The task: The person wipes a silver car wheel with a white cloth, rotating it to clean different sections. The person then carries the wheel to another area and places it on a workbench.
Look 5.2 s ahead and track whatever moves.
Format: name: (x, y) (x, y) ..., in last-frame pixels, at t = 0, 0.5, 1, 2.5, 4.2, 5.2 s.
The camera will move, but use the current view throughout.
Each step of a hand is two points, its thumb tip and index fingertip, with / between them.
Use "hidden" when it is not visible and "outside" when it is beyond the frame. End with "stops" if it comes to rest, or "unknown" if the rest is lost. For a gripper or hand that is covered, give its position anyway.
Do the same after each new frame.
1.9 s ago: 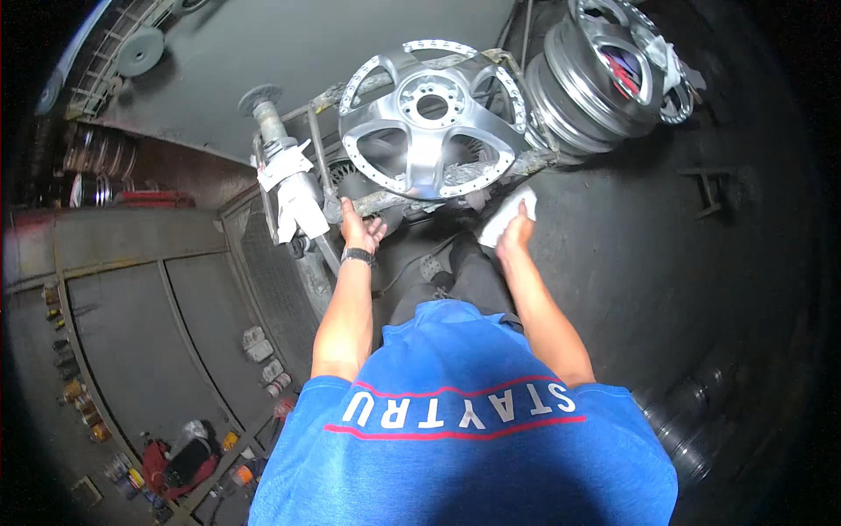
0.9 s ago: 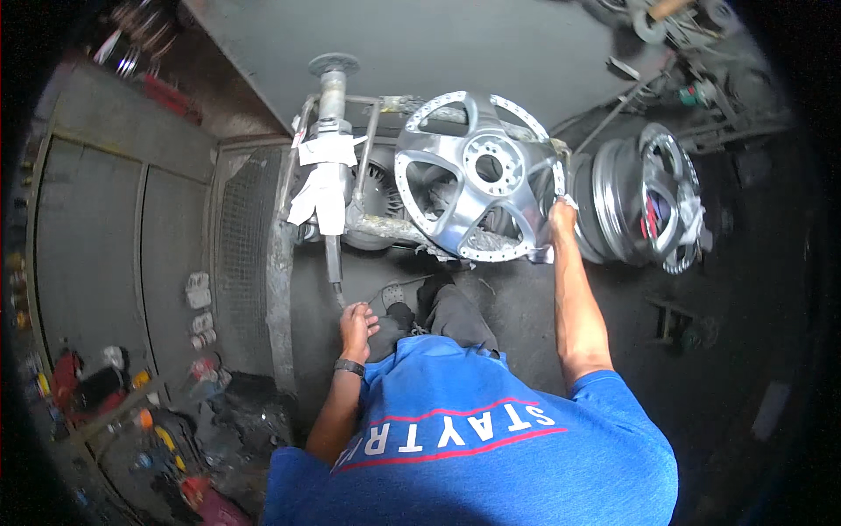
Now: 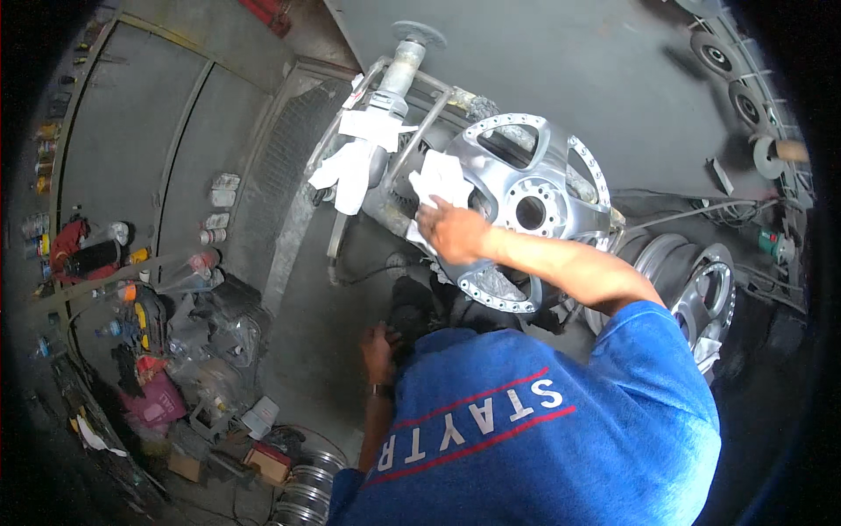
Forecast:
white cloth: (436, 191) (538, 316) (452, 344) (477, 282) (486, 230) (500, 230)
left hand: (382, 323)/(386, 325) (389, 312)/(392, 308) (420, 349)/(432, 328) (490, 305)/(478, 283) (465, 225)/(456, 215) (398, 305)/(394, 296)
right hand: (441, 243)/(427, 223) (504, 342)/(511, 334) (515, 343)/(481, 322) (512, 273)/(492, 266) (496, 195)/(509, 212) (502, 234)/(493, 217)

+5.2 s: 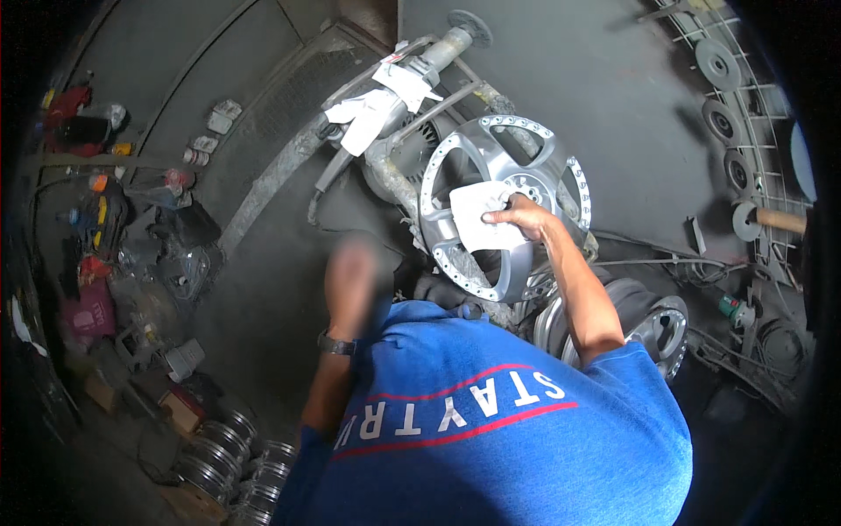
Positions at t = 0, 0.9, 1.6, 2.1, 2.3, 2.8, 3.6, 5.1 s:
silver five-spoke wheel face: (510, 204) (500, 187) (253, 177) (150, 146) (144, 117) (204, 6) outside hidden
white cloth: (484, 216) (502, 200) (217, 144) (175, 147) (166, 117) (208, 31) outside hidden
left hand: (369, 254)/(366, 246) (322, 285)/(322, 281) (246, 304)/(245, 301) (215, 316)/(219, 318) (218, 296)/(226, 298) (187, 202)/(193, 207) (213, 49)/(214, 56) outside
right hand: (485, 219)/(480, 204) (507, 216)/(498, 188) (252, 219)/(243, 155) (167, 137)/(162, 133) (152, 108)/(155, 111) (204, 19)/(199, 29) outside unknown

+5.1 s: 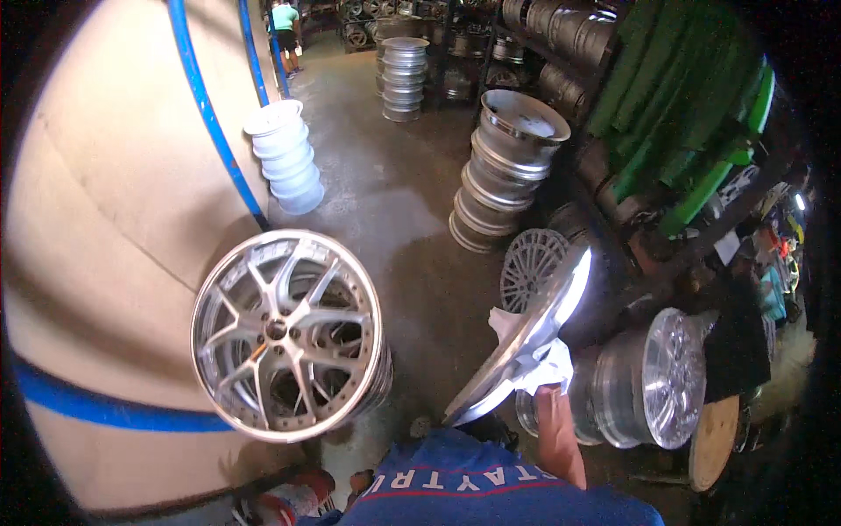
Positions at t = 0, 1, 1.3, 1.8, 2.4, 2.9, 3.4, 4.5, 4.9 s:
silver five-spoke wheel face: (526, 339) (396, 95) (399, 77) (372, 63) (342, 49) (321, 48) (297, 52) (250, 65) (234, 74)
white cloth: (541, 364) (413, 103) (413, 81) (384, 65) (352, 50) (329, 46) (305, 49) (258, 61) (245, 70)
tan wooden door with metal knob: hidden (253, 65) (253, 65) (253, 65) (253, 65) (253, 65) (237, 68) (220, 65) (214, 67)
left hand: (377, 461)/(378, 465) (377, 229)/(380, 236) (331, 168)/(332, 173) (327, 99)/(327, 102) (278, 57)/(278, 60) (246, 75)/(249, 79) (230, 82)/(232, 87) (213, 50)/(202, 59) (212, 53)/(201, 60)
right hand: (547, 343)/(530, 339) (409, 104)/(402, 105) (399, 82)/(402, 84) (374, 67)/(377, 66) (343, 51)/(346, 51) (323, 50)/(324, 49) (301, 52)/(302, 51) (256, 64)/(256, 65) (241, 71)/(240, 74)

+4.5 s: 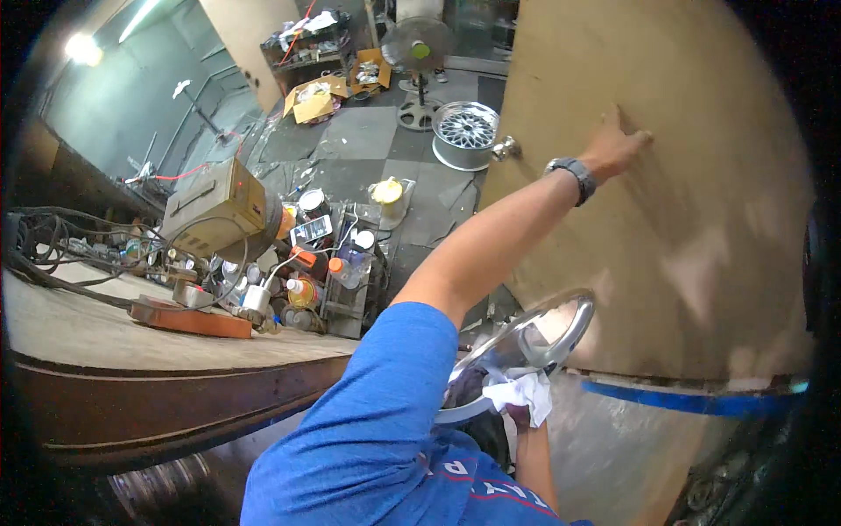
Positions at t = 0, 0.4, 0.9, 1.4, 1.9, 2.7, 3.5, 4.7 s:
silver five-spoke wheel face: (515, 355) (517, 281) (459, 195) (433, 121) (429, 75) (489, 49) (353, 14) (253, 38)
white cloth: (520, 393) (515, 328) (523, 249) (456, 137) (446, 82) (499, 52) (371, 21) (261, 37)
tan wooden door with metal knob: (637, 204) (641, 178) (645, 155) (652, 144) (671, 119) hidden hidden hidden
left hand: (649, 140)/(610, 107) (654, 147)/(621, 108) (649, 141)/(629, 108) (612, 138)/(624, 93) (567, 100)/(583, 98) outside/(470, 0) (332, 116)/(334, 119) (266, 121)/(270, 121)
right hand: (493, 385)/(500, 382) (515, 312)/(503, 306) (489, 217)/(470, 222) (459, 136)/(442, 142) (441, 70)/(427, 80) (501, 44)/(491, 50) (366, 13)/(363, 17) (255, 40)/(253, 45)

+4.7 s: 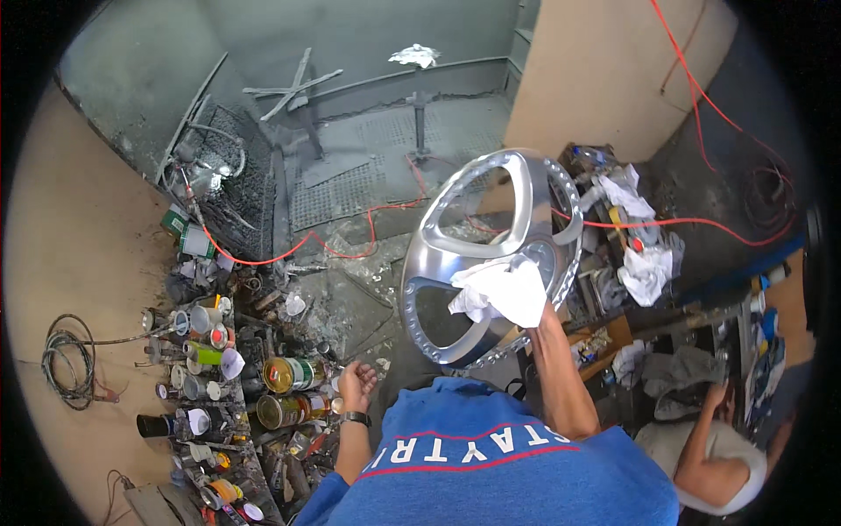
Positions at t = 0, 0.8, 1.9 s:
silver five-spoke wheel face: (493, 256) (407, 127) (533, 253)
white cloth: (499, 291) (417, 152) (526, 284)
left hand: (354, 361)/(360, 364) (330, 209)/(337, 213) (503, 171)/(495, 220)
right hand: (477, 288)/(464, 279) (411, 138)/(404, 138) (533, 269)/(520, 250)

